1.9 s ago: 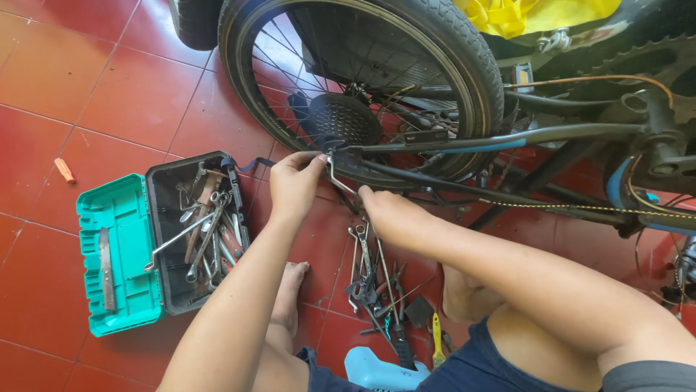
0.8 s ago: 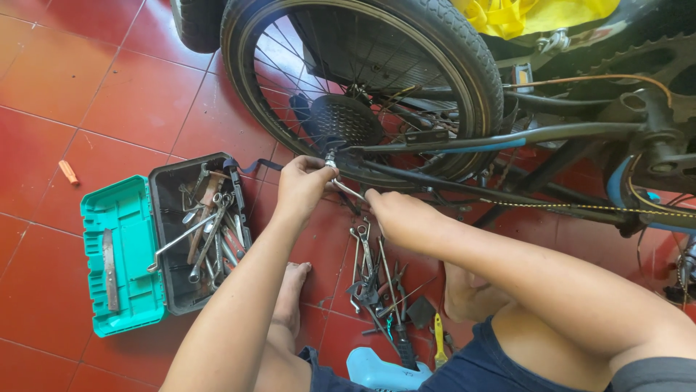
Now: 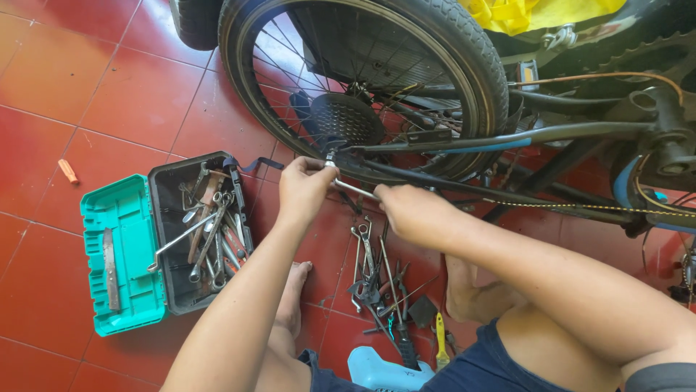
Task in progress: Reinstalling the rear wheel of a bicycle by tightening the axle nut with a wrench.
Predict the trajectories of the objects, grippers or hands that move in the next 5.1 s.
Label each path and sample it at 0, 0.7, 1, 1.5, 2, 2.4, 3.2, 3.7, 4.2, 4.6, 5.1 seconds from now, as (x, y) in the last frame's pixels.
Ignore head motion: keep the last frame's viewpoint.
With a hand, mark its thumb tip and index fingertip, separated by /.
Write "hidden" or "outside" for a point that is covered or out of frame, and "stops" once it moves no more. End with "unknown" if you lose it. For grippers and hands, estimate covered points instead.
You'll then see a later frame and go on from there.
silver offset ring wrench: (365, 194) (363, 197) (369, 185) (363, 196) (367, 187) (366, 203) (372, 200) (373, 189) (368, 199) (379, 186) (374, 200)
left hand: (337, 173)/(330, 167) (340, 169)/(328, 161) (330, 160)/(323, 157) (338, 167)/(324, 160) (328, 159)/(326, 159) (333, 174)/(322, 165) (337, 175)/(327, 166) (330, 165)/(323, 161) (335, 168)/(325, 160) stops
right hand: (385, 206)/(385, 199) (379, 211)/(382, 208) (384, 193)/(386, 192) (384, 213)/(386, 207) (383, 193)/(389, 199) (383, 219)/(386, 214) (389, 214)/(394, 210) (389, 196)/(392, 199) (385, 215)/(388, 211) (399, 194)/(402, 193) (389, 213)/(392, 209)

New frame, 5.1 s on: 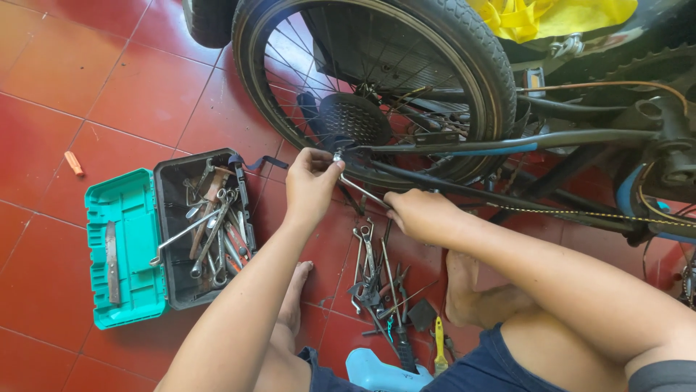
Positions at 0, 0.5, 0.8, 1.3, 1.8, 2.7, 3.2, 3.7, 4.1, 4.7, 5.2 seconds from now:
left hand: (340, 164)/(331, 157) (330, 166)/(332, 153) (344, 178)/(337, 159) (333, 173)/(330, 162) (339, 165)/(328, 153) (340, 169)/(330, 154) (332, 167)/(325, 158) (339, 170)/(329, 158) (339, 167)/(330, 161) (344, 173)/(330, 158) (342, 164)/(332, 160)
right hand: (391, 213)/(394, 209) (395, 196)/(398, 196) (390, 223)/(393, 216) (389, 198)/(393, 203) (391, 202)/(396, 202) (392, 208)/(391, 204) (389, 203)/(387, 208) (396, 212)/(397, 203) (392, 206)/(390, 207) (393, 226)/(391, 209) (397, 198)/(394, 196)

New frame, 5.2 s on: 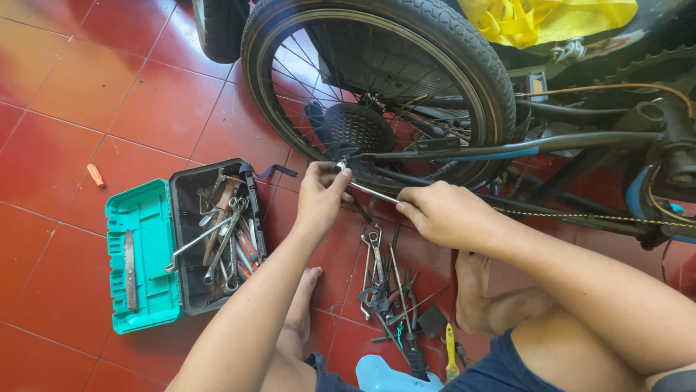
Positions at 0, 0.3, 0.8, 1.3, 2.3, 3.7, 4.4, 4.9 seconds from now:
silver offset ring wrench: (385, 197) (379, 209) (383, 200) (378, 210) (384, 205) (386, 203) (387, 201) (381, 209)
right hand: (402, 204)/(400, 203) (393, 223)/(394, 215) (401, 206)/(401, 207) (397, 228)/(400, 223) (403, 216)/(405, 217) (408, 218)/(412, 215) (409, 212)/(412, 211) (400, 225)/(406, 224)

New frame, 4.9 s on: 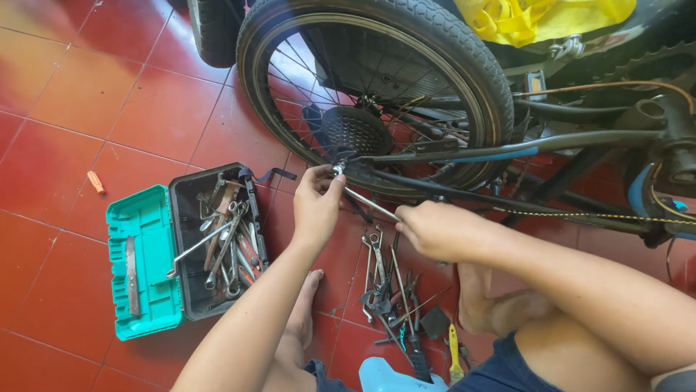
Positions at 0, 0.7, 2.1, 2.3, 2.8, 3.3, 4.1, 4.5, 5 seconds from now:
right hand: (401, 226)/(407, 226) (403, 228)/(410, 228) (408, 212)/(408, 218) (409, 212)/(408, 214) (409, 212)/(408, 219) (403, 222)/(409, 228) (408, 209)/(407, 211) (401, 223)/(406, 221) (407, 213)/(408, 214)

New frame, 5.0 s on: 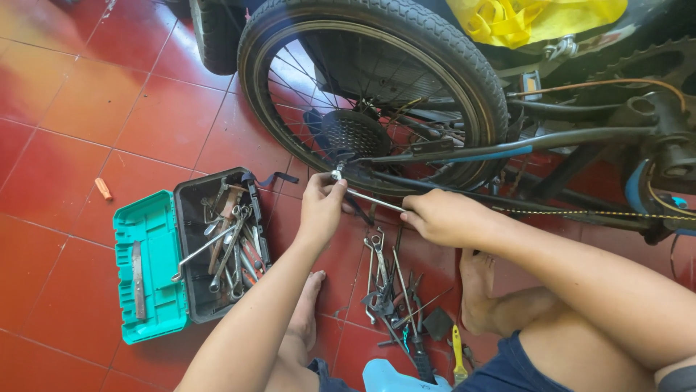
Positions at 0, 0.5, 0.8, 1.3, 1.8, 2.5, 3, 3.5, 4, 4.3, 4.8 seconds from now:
silver offset ring wrench: (387, 205) (390, 205) (387, 211) (391, 203) (387, 209) (384, 214) (391, 201) (385, 215) (390, 207) (380, 220) (390, 203)
right hand: (406, 213)/(408, 214) (408, 216)/(409, 213) (405, 223)/(409, 223) (413, 212)/(412, 211) (406, 220)/(412, 223) (406, 227)/(411, 225) (413, 208)/(415, 213) (407, 230)/(411, 225) (413, 219)/(419, 217) (402, 240)/(408, 235) (412, 211)/(419, 216)

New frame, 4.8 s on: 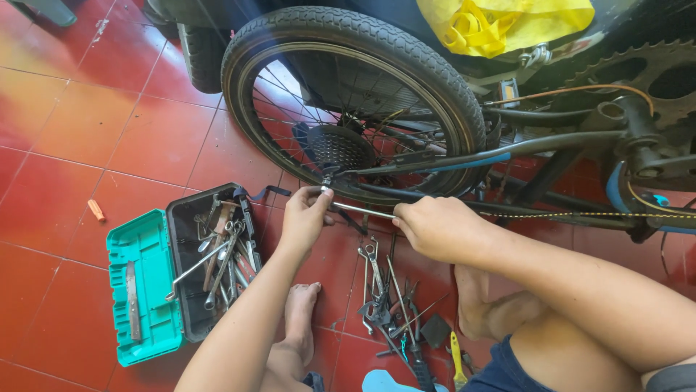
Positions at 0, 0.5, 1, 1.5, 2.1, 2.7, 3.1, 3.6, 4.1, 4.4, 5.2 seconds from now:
right hand: (399, 220)/(407, 225) (399, 223)/(403, 222) (399, 232)/(403, 230) (402, 227)/(404, 218) (407, 218)/(411, 214) (403, 225)/(411, 225) (401, 232)/(410, 231) (404, 217)/(412, 221) (405, 224)/(411, 222) (398, 243)/(403, 240) (400, 232)/(405, 231)

